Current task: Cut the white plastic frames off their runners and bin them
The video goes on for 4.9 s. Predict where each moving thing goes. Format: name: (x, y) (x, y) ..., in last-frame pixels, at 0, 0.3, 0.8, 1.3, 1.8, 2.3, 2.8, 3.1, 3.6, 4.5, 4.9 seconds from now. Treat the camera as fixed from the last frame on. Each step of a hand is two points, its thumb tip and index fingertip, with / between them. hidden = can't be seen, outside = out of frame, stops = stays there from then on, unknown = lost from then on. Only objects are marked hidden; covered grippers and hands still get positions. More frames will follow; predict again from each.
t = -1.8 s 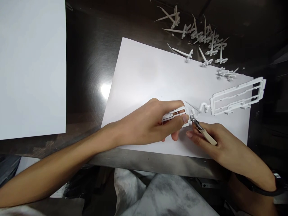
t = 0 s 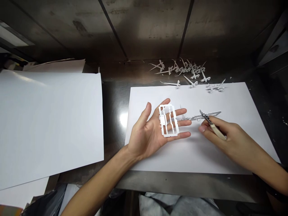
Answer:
cream-handled cutters: (213, 125) (215, 123) (224, 118) (222, 120) (221, 119) (210, 119) (237, 111) (245, 109) (243, 107) (223, 109) (234, 108)
white plastic frame: (169, 121) (169, 121) (169, 122) (169, 122) (165, 118) (165, 119) (168, 122) (168, 123) (168, 123) (164, 124) (162, 120)
white plastic frame: (206, 116) (205, 116) (201, 117) (200, 117) (201, 117) (199, 119) (211, 108) (214, 108) (212, 108) (208, 109) (211, 106)
white S-shaped plastic runner: (184, 116) (184, 118) (184, 119) (183, 119) (186, 118) (185, 121) (192, 108) (193, 108) (192, 108) (192, 109) (195, 101)
left hand: (150, 101)/(173, 99) (150, 101)/(176, 100) (151, 101)/(178, 103) (153, 103)/(178, 103) (157, 104)/(170, 99) (151, 104)/(170, 101) (149, 103)/(173, 101) (148, 102)/(174, 101) (149, 102)/(174, 102) (169, 110)/(173, 110) (167, 119)/(166, 121)
right hand: (198, 127)/(207, 135) (200, 125)/(206, 132) (208, 122)/(208, 122) (206, 122)/(208, 124) (206, 121)/(207, 118) (209, 122)/(205, 116) (210, 117)/(211, 116) (210, 129)/(220, 124) (214, 125)/(219, 124) (220, 111)/(220, 102) (222, 108)/(224, 107)

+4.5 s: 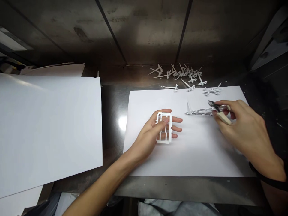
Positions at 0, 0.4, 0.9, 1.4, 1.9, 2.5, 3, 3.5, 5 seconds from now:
cream-handled cutters: (220, 112) (230, 111) (210, 126) (220, 120) (209, 129) (210, 124) hidden hidden (224, 117)
white plastic frame: (206, 112) (209, 109) (184, 132) (151, 126) (183, 137) (148, 131) (154, 132) (157, 138) (165, 134)
white S-shaped plastic runner: (190, 112) (194, 104) (174, 124) (165, 104) (175, 112) (152, 105) (153, 106) (158, 111) (165, 107)
left hand: (168, 113)/(173, 113) (166, 122)/(165, 125) (188, 136)/(188, 135) (162, 116)/(176, 114) (187, 132)/(186, 127) (151, 110)/(160, 121) (147, 106)/(168, 118) (152, 107)/(177, 123) (172, 118)/(172, 123)
right hand: (218, 114)/(217, 105) (219, 111)/(221, 110) (193, 133)/(193, 135) (202, 130)/(204, 139) (192, 137)/(193, 139) (191, 138)/(192, 134) unknown

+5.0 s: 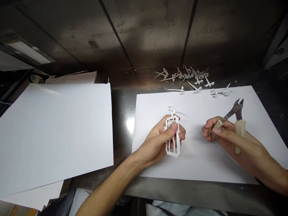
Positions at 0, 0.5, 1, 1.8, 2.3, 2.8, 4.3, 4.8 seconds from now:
cream-handled cutters: (234, 119) (239, 122) (234, 121) (223, 128) (216, 140) (216, 143) (217, 149) (218, 148)
white plastic frame: (172, 136) (176, 134) (177, 131) (180, 136) (180, 134) (180, 135) (184, 141) (185, 141)
white S-shaped plastic runner: (172, 110) (174, 108) (175, 106) (184, 111) (201, 119) (207, 119) (211, 126) (215, 127)
left hand: (179, 121)/(179, 126) (189, 133)/(188, 119) (167, 115)/(189, 113) (173, 116)/(197, 128) (196, 140)/(193, 144) (195, 140)/(195, 147) (194, 141)/(194, 150) (195, 142)/(195, 150)
right hand: (213, 126)/(208, 129) (212, 131)/(229, 144) (206, 133)/(213, 134) (210, 133)/(205, 139) (202, 148)/(209, 151) (201, 151)/(211, 156) (203, 156)/(221, 167) (205, 153)/(224, 163)

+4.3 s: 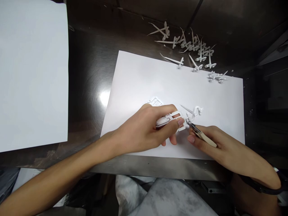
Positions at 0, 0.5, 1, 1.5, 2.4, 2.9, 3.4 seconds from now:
cream-handled cutters: (200, 133) (200, 132) (221, 117) (212, 110) (262, 97) (263, 95) (266, 92)
white plastic frame: (155, 103) (155, 103) (155, 103) (155, 107) (152, 108) (149, 111) (153, 109)
white plastic frame: (171, 121) (172, 121) (177, 118) (187, 119) (251, 134) outside outside
white S-shaped plastic runner: (196, 112) (199, 113) (207, 104) stops
left hand: (185, 122)/(181, 132) (186, 123)/(181, 132) (188, 113)/(181, 126) (160, 115)/(149, 101) (162, 87)/(182, 97) (156, 85)/(160, 100) (164, 103)/(168, 96)
right hand: (185, 139)/(198, 150) (187, 136)/(201, 146) (196, 123)/(198, 132) (195, 113)/(200, 124) (236, 107)/(232, 124) (245, 96)/(244, 116) (257, 98)/(253, 114)

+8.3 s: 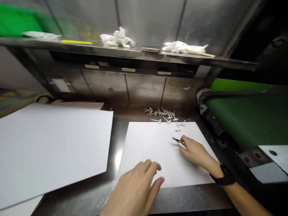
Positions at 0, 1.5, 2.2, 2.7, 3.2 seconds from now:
cream-handled cutters: (180, 143) (226, 181) (195, 197) (194, 196) (193, 195)
white paper sheet: (164, 153) (160, 149) (154, 148) (152, 144) (152, 143)
left hand: (160, 166)/(161, 166) (190, 129)/(189, 121) (165, 127)/(165, 123) (158, 129)/(159, 128) (162, 125)/(162, 124)
right hand: (183, 145)/(182, 143) (217, 180)/(226, 183) (197, 197)/(197, 199) unknown

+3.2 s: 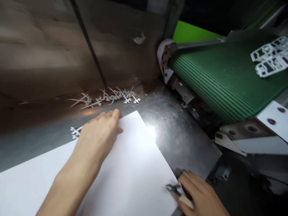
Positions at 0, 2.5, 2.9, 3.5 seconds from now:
cream-handled cutters: (180, 194) outside outside hidden
white paper sheet: (101, 180) outside stops
left hand: (115, 126)/(116, 124) (279, 205)/(276, 212) outside outside
right hand: (180, 194)/(176, 191) outside unknown

